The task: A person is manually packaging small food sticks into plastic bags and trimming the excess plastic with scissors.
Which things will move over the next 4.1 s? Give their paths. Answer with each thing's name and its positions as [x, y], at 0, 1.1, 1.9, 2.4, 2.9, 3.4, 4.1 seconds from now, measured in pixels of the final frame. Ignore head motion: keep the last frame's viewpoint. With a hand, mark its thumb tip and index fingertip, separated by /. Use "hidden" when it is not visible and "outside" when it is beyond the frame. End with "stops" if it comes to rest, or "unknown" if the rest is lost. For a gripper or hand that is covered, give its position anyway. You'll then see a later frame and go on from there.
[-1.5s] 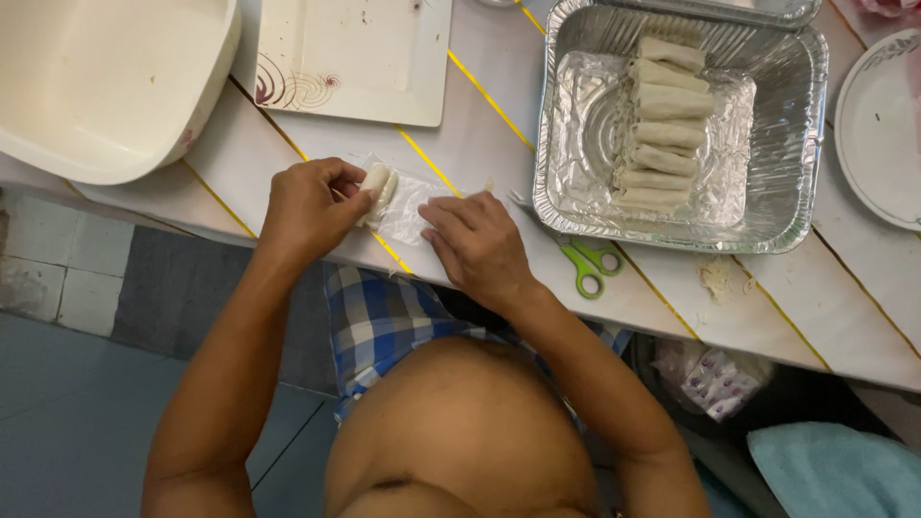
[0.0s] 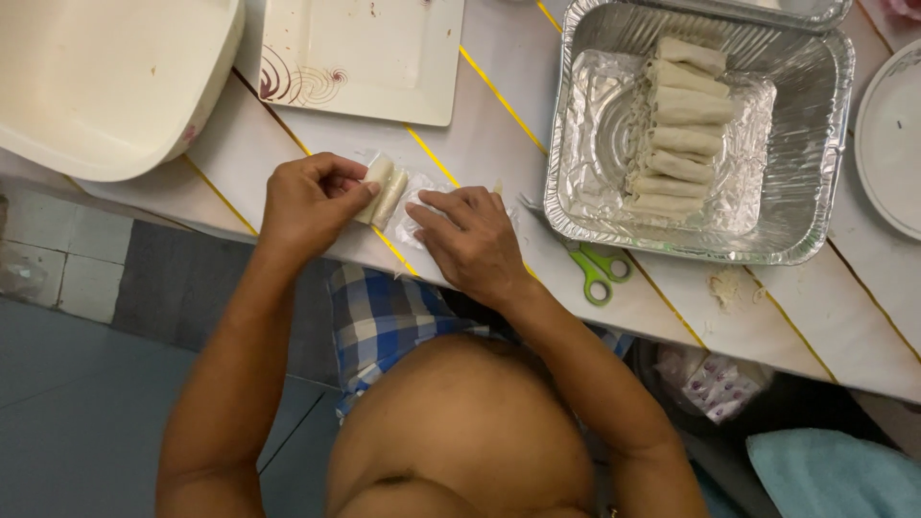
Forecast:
small white spring roll: [373, 189] [417, 235] [424, 272] [432, 282] [435, 286] stops
left hand: [372, 191]/[366, 179] [422, 246]/[400, 216] [433, 273]/[425, 259] [445, 283]/[434, 272] [444, 287]/[447, 271] [446, 292]/[449, 273] [445, 297]/[447, 272]
right hand: [419, 229]/[409, 211] [451, 275]/[456, 242] [448, 292]/[452, 271] [447, 291]/[453, 274] [448, 293]/[452, 282] [452, 291]/[454, 286] [451, 299]/[463, 275]

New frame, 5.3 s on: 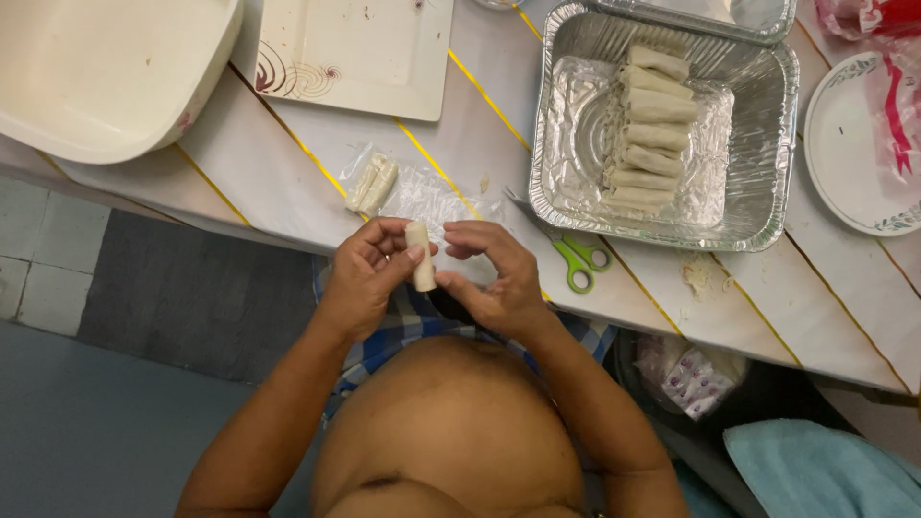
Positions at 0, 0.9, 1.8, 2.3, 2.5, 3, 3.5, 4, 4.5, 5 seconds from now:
small white spring roll: [420, 256] [411, 244] [373, 175] [375, 173] [376, 174] [378, 170] [433, 219] [441, 233] [447, 246] [449, 261]
left hand: [423, 248]/[420, 224] [404, 238]/[396, 220] [388, 179]/[367, 170] [389, 170]/[368, 167] [392, 172]/[367, 169] [382, 147]/[368, 155] [412, 206]/[428, 198] [417, 231]/[427, 218] [429, 247]/[434, 231] [445, 259]/[439, 250]
right hand: [431, 275]/[443, 235] [429, 271]/[438, 241] [418, 255]/[428, 231] [424, 252]/[435, 228] [426, 252]/[435, 230] [442, 252]/[448, 224] [459, 264]/[486, 224] [466, 261]/[480, 247] [476, 258]/[482, 252] [545, 275]/[554, 264]

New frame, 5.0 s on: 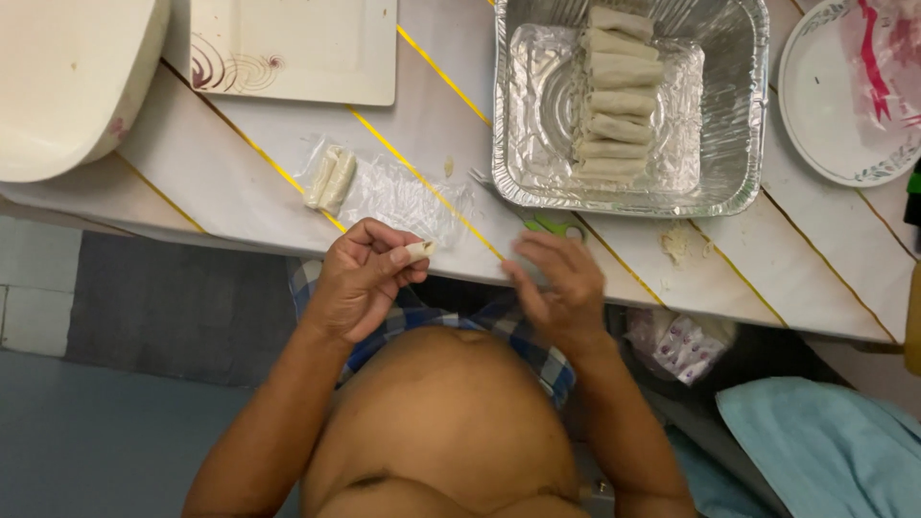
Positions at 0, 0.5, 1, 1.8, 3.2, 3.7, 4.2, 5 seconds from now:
small white spring roll: [409, 255] [422, 263] [420, 269] [419, 259] [401, 236] [408, 230] [409, 228] [408, 236]
green-handled scissors: [537, 224] [537, 224] [537, 224] [561, 239] [568, 255] [562, 295] [475, 291] [458, 293]
left hand: [403, 253]/[398, 245] [423, 265]/[426, 249] [425, 279]/[428, 254] [424, 258]/[425, 238] [424, 245]/[411, 212] [431, 238]/[416, 205] [435, 241]/[421, 210] [432, 245]/[421, 218]
right hand: [505, 262]/[514, 249] [465, 283]/[474, 263] [441, 273]/[444, 264] [574, 255]/[576, 245] [583, 283]/[588, 258] [574, 330]/[574, 297] [475, 347]/[466, 298] [453, 343]/[446, 300]

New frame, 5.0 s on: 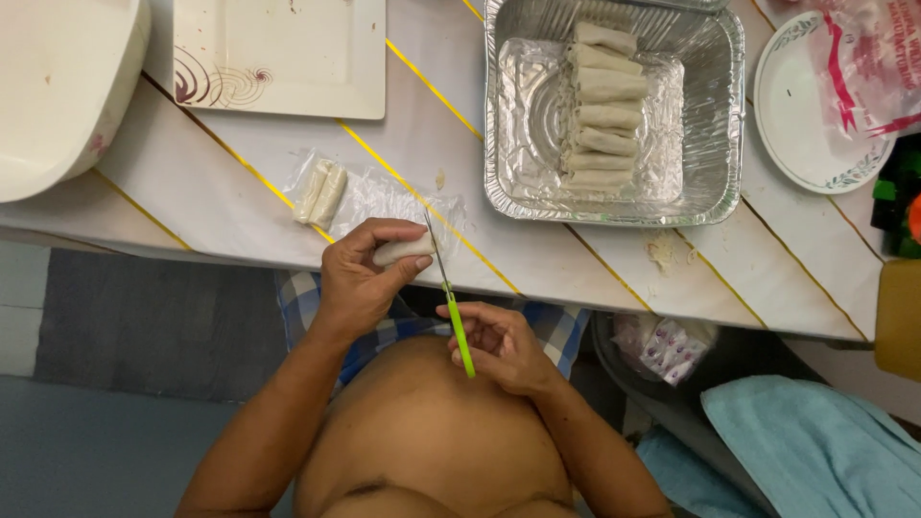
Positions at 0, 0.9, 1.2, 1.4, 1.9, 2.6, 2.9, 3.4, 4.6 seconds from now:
left hand: [429, 257]/[417, 230] [426, 248]/[414, 218] [424, 248]/[409, 223] [419, 244]/[403, 222] [423, 248]/[404, 225] [424, 254]/[409, 232] [421, 250]/[409, 223] [410, 240]/[410, 223] [414, 239]/[419, 226]

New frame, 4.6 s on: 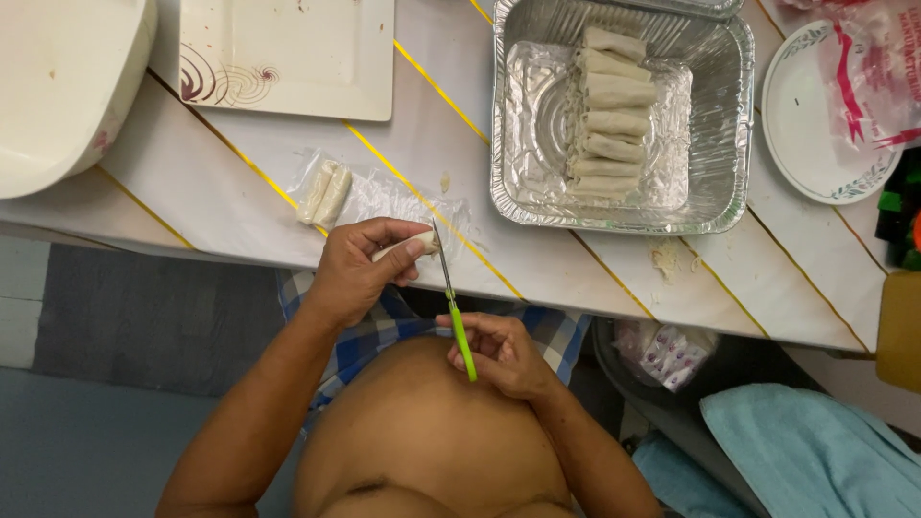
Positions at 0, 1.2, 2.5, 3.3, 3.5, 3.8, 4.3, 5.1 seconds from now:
green-handled scissors: [453, 305] [454, 306] [458, 305] [454, 305] [454, 305] [454, 303] [460, 302] [468, 292]
right hand: [454, 360]/[439, 321] [454, 362]/[442, 320] [461, 361]/[444, 316] [456, 360]/[445, 319] [454, 359]/[443, 318] [454, 357]/[442, 321] [458, 355]/[447, 310] [461, 345]/[462, 296]

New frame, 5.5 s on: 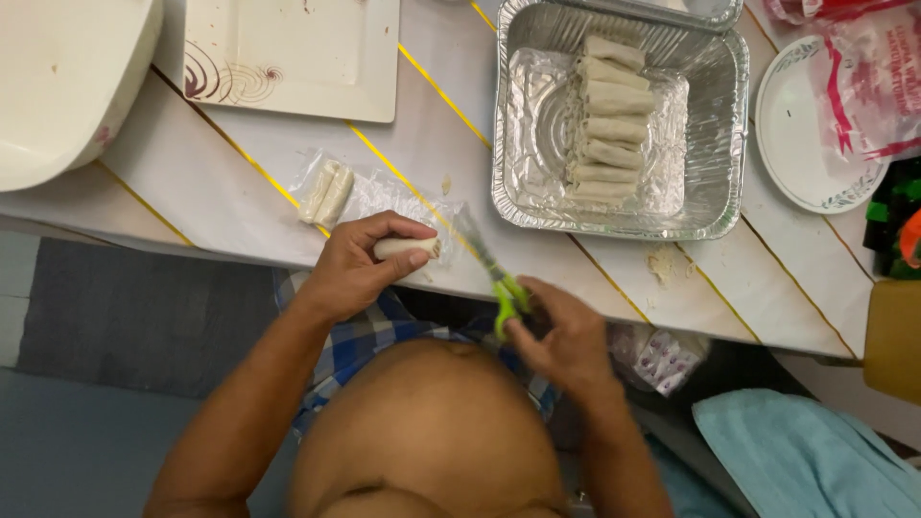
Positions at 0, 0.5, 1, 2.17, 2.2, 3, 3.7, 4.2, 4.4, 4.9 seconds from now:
small white spring roll: [407, 249] [415, 249] [439, 270] [438, 279] stops
green-handled scissors: [501, 282] [553, 252] [557, 246] stops
left hand: [428, 255]/[430, 230] [434, 251]/[432, 230] [453, 273]/[451, 252] [449, 282]/[450, 267] stops
right hand: [510, 322]/[519, 283] [571, 285]/[571, 259] [457, 295]/[470, 242] [459, 292]/[470, 265] [459, 291]/[470, 266] [461, 285]/[468, 266] [463, 281]/[470, 268] [464, 283]/[472, 261] [461, 281]/[465, 267] [462, 282]/[465, 271]

